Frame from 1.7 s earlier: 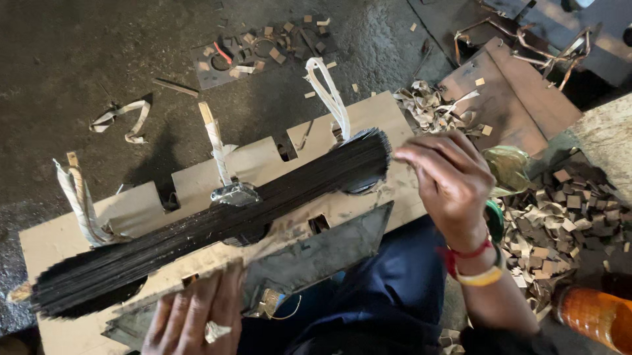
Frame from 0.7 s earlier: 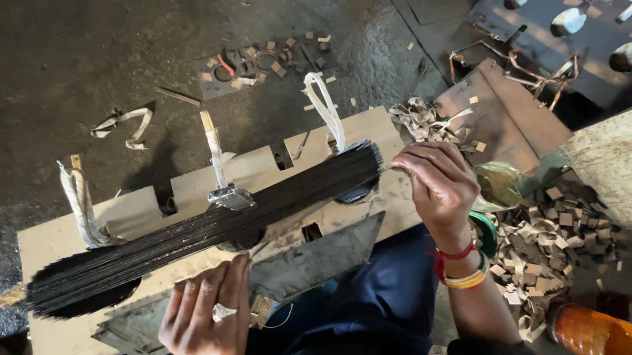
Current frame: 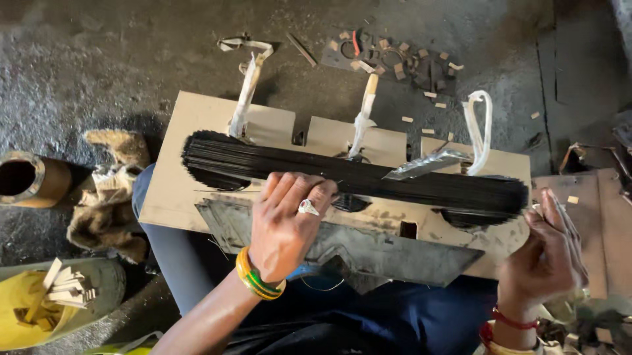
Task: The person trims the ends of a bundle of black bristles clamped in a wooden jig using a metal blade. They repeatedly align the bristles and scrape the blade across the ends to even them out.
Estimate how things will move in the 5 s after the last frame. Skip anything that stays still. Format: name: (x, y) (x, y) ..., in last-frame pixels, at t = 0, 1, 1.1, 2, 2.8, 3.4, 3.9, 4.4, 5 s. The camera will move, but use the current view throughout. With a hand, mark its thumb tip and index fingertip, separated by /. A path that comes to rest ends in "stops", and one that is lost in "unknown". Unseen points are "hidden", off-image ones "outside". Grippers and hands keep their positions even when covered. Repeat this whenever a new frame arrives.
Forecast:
thin gray metal strip: (380, 200) (376, 197) (374, 199) (346, 191) hidden hidden hidden hidden hidden
thin gray metal strip: hidden hidden hidden hidden hidden (332, 230) (324, 237) (320, 193) (323, 193)
left hand: (330, 203)/(331, 182) (313, 207)/(322, 186) (301, 205)/(308, 186) (246, 199)/(254, 179) (312, 253)/(308, 209) (321, 272)/(318, 225) (218, 224)/(222, 212) (177, 160)/(165, 166) (182, 152)/(177, 156)
right hand: (537, 217)/(526, 214) (528, 221)/(520, 214) (524, 225)/(517, 214) (479, 221)/(469, 218) (374, 251)/(383, 222) (351, 267)/(366, 232) (378, 258)/(379, 243) (350, 208)/(360, 204) (349, 204)/(353, 199)

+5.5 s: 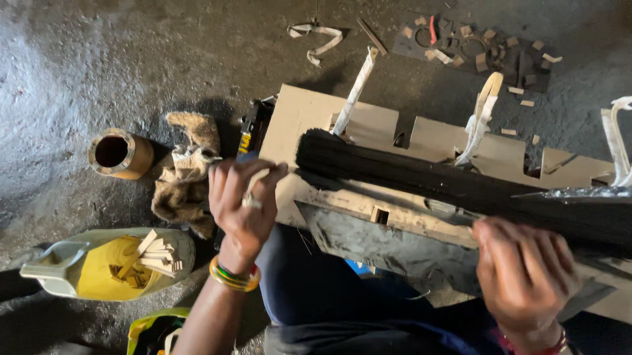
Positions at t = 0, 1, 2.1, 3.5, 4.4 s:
knife with tape-wrapped handle: (583, 194) (583, 194) (583, 194) outside (575, 297)
thin gray metal strip: (449, 213) (458, 207) (455, 218) (457, 204) (466, 203)
left hand: (274, 172)/(283, 168) (399, 204)/(416, 186) (391, 209)/(411, 199) (422, 203)/(440, 177) (428, 196)/(442, 179)
right hand: (476, 227)/(480, 223) (509, 216)/(508, 223) (520, 232)/(518, 223) (567, 213)/(580, 202) (548, 276)/(556, 266)

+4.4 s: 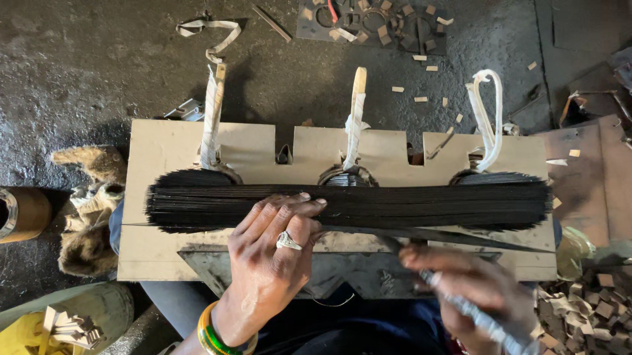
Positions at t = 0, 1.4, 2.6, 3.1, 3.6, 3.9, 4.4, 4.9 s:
knife with tape-wrapped handle: (459, 301) (444, 315) (441, 321) (554, 320) (445, 226) (452, 228) stops
thin gray metal strip: (346, 230) (349, 234) (345, 235) (344, 230) (325, 235) (326, 237) (329, 226) (328, 222)
left hand: (312, 227)/(314, 212) (325, 230)/(315, 225) (323, 232)/(317, 227) (319, 227)/(313, 224) (292, 244)/(299, 233) (199, 231)/(194, 230) (212, 230)/(219, 231) (225, 243)/(224, 230)
right hand: (435, 284)/(439, 274) (436, 306)/(432, 298) (436, 307)/(434, 299) (551, 291)/(577, 287) (415, 220)/(438, 193) (452, 245)/(451, 241) (452, 233)/(448, 237) (450, 221)/(448, 231)

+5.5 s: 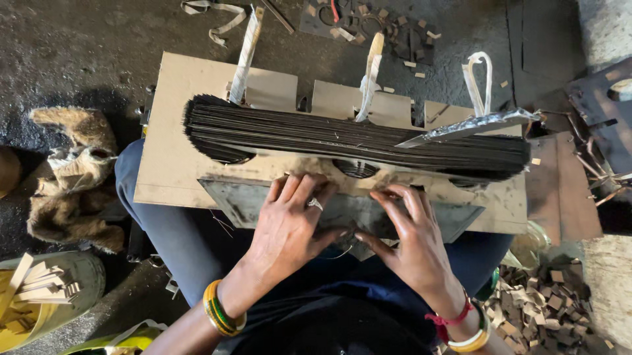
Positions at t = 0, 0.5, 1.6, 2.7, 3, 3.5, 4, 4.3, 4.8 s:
thin gray metal strip: hidden (345, 204) (387, 191) (391, 162) (379, 169) (374, 168) (370, 169) (370, 167) (362, 159)
left hand: (338, 233)/(331, 188) (336, 236)/(331, 187) (350, 206)/(358, 187) (346, 165)/(356, 146) (344, 172)/(350, 151) (345, 168)/(348, 153) (343, 173)/(349, 155) (339, 179)/(350, 160) (282, 157)/(285, 147)
right hand: (359, 236)/(372, 193) (360, 231)/(370, 193) (518, 173)/(517, 166) (530, 171)/(523, 169) (524, 183)/(518, 178) (521, 183)/(513, 178) (524, 178)/(513, 176) (524, 174)/(515, 178) (494, 181)/(492, 173)

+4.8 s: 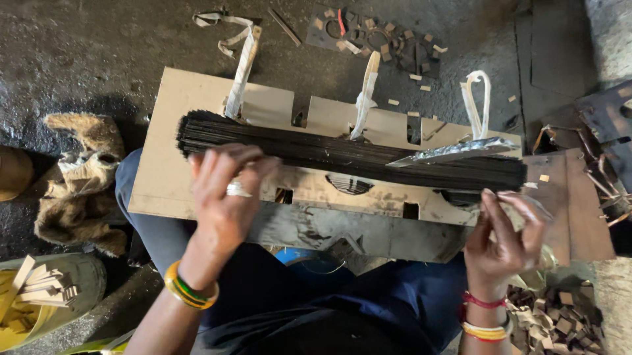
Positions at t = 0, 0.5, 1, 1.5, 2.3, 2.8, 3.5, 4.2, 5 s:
thin gray metal strip: hidden hidden hidden hidden hidden (336, 217) (357, 235) (330, 187) (345, 189)
left hand: (274, 171)/(276, 162) (244, 179)/(255, 157) (241, 174)/(247, 163) (300, 218)/(299, 186) (331, 252)/(321, 203) (332, 257)/(318, 202) (298, 253)/(301, 249) (167, 157)/(170, 151) (175, 156)/(166, 149)
right hand: (493, 202)/(490, 194) (475, 196)/(473, 201) (462, 197)/(463, 201) (392, 229)/(399, 210) (358, 249)/(373, 211) (348, 252)/(370, 213) (396, 262)/(399, 241) (359, 199)/(365, 195) (373, 199)/(376, 191)

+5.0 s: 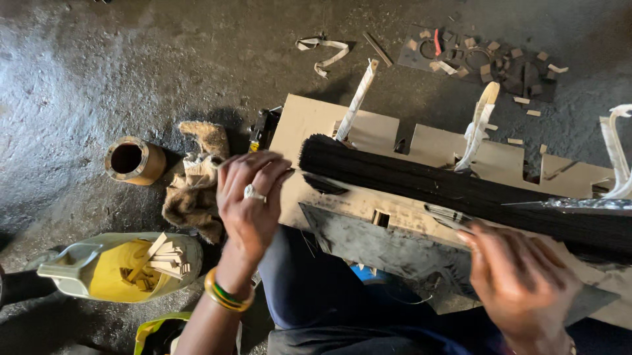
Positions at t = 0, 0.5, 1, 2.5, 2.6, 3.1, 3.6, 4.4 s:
knife with tape-wrapped handle: (578, 204) (578, 204) (578, 204) (578, 204) (578, 204) (578, 204) (578, 204) (592, 297)
thin gray metal strip: (449, 219) (438, 241) (434, 236) (441, 199) (438, 200) (450, 206) (454, 201) (459, 205)
left hand: (281, 169)/(276, 163) (292, 176)/(282, 168) (294, 175)/(285, 172) (313, 173)/(304, 167) (316, 176)/(307, 170) (417, 215)/(432, 193) (417, 214)/(432, 197) (425, 196)/(428, 189)
right hand: (475, 232)/(481, 223) (488, 287)/(498, 270) (471, 276)/(483, 263) (484, 213)/(485, 204) (488, 210)/(491, 206) (498, 216)/(498, 220) (496, 215)/(504, 217) (567, 265)/(590, 261)

